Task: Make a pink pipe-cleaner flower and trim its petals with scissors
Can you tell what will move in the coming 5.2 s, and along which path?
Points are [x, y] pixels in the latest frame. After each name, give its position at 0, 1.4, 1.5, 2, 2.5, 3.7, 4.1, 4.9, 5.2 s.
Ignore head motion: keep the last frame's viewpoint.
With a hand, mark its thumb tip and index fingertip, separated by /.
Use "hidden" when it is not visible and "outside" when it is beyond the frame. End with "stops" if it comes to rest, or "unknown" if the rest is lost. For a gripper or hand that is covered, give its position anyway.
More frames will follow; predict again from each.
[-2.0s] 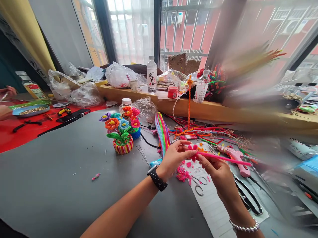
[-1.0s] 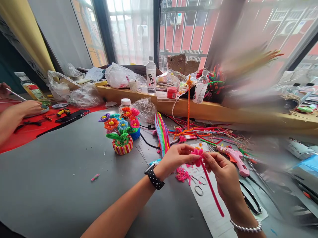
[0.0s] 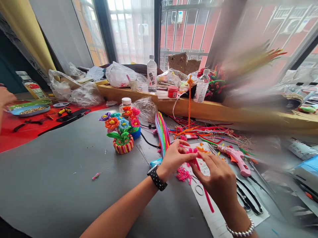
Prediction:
pink pipe-cleaner flower: [192, 154] [198, 157] [197, 157] [199, 158] [199, 156] [198, 154] [199, 153] [202, 152] [202, 151]
left hand: [200, 155]/[190, 147] [205, 162]/[200, 158] [205, 161]/[202, 160] [206, 161]/[203, 163] [205, 157]/[200, 161] [204, 157]/[202, 156] [204, 157]/[203, 156] [200, 151]/[199, 152] [204, 156]/[201, 153]
right hand: [196, 163]/[198, 154] [202, 157]/[200, 154] [203, 157]/[201, 155] [204, 156]/[203, 156] [205, 154]/[203, 153] [204, 154]/[201, 162] [206, 155]/[206, 164] [210, 152]/[208, 163] [205, 154]/[203, 162]

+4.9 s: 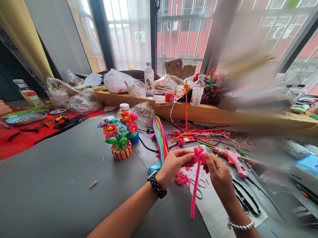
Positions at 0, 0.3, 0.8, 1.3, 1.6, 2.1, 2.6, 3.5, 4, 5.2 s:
left hand: [197, 154]/[196, 155] [201, 159]/[198, 157] [204, 166]/[199, 158] [198, 162]/[198, 161] [196, 159]/[197, 164] [198, 157]/[194, 170] [192, 147]/[196, 162] [199, 156]/[195, 165] [198, 156]/[196, 166] [198, 155]/[200, 156]
right hand: [206, 155]/[205, 166] [202, 157]/[200, 166] [204, 156]/[200, 160] [203, 157]/[202, 166] [203, 158]/[200, 163] [205, 158]/[201, 163] [208, 156]/[205, 163] [202, 158]/[199, 160] [202, 157]/[199, 160] [205, 157]/[199, 164]

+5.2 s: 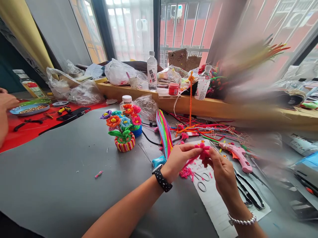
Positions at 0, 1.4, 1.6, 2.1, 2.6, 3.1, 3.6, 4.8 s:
left hand: [204, 149]/[206, 150] [208, 153]/[209, 158] [208, 154]/[209, 160] [204, 151]/[203, 154] [206, 152]/[206, 156] [203, 153]/[203, 153] [205, 153]/[203, 158] [208, 154]/[207, 158]
right hand: [211, 151]/[204, 158] [211, 152]/[205, 145] [209, 155]/[204, 145] [213, 155]/[208, 149] [213, 157]/[208, 153] [207, 154]/[207, 153] [212, 152]/[209, 154] [211, 149]/[206, 150]

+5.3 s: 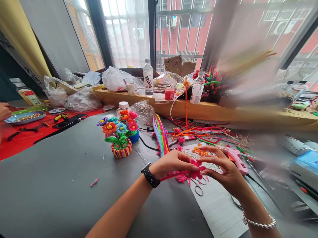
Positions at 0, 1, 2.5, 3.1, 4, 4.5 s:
pink pipe-cleaner flower: [196, 169] [196, 157] [199, 153] [202, 151] [200, 156] [197, 156]
left hand: [200, 170]/[198, 173] [199, 158]/[197, 158] [197, 153]/[194, 159] [201, 157]/[196, 160] [191, 155]/[197, 154] [198, 161]/[197, 152]
right hand: [201, 171]/[197, 163] [206, 153]/[202, 155] [201, 157]/[200, 157] [203, 155]/[202, 157] [206, 155]/[203, 155] [201, 156]/[200, 156]

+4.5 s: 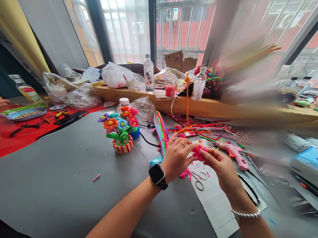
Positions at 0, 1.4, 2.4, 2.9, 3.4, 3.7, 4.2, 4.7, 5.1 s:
left hand: [198, 157]/[198, 148] [195, 156]/[198, 143] [194, 145]/[193, 148] [197, 151]/[196, 154] [198, 151]/[197, 154] [201, 153]/[199, 156] [199, 151]/[198, 152] [200, 150]/[199, 155] [199, 152]/[196, 156]
right hand: [202, 152]/[200, 151] [202, 153]/[199, 144] [200, 154]/[198, 145] [198, 155]/[197, 154] [198, 154]/[198, 153] stops

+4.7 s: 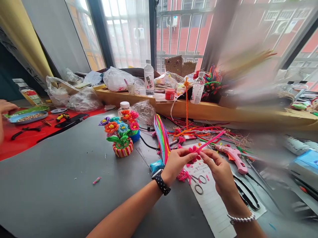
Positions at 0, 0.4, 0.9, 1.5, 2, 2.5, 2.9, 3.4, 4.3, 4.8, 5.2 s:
right hand: [201, 154]/[200, 154] [199, 155]/[199, 155] [200, 155]/[199, 155] [200, 155]/[199, 154] [200, 155]/[199, 153] [200, 155]/[202, 146] [197, 159]/[195, 149] [197, 158]/[198, 155] [198, 159]/[198, 159] stops

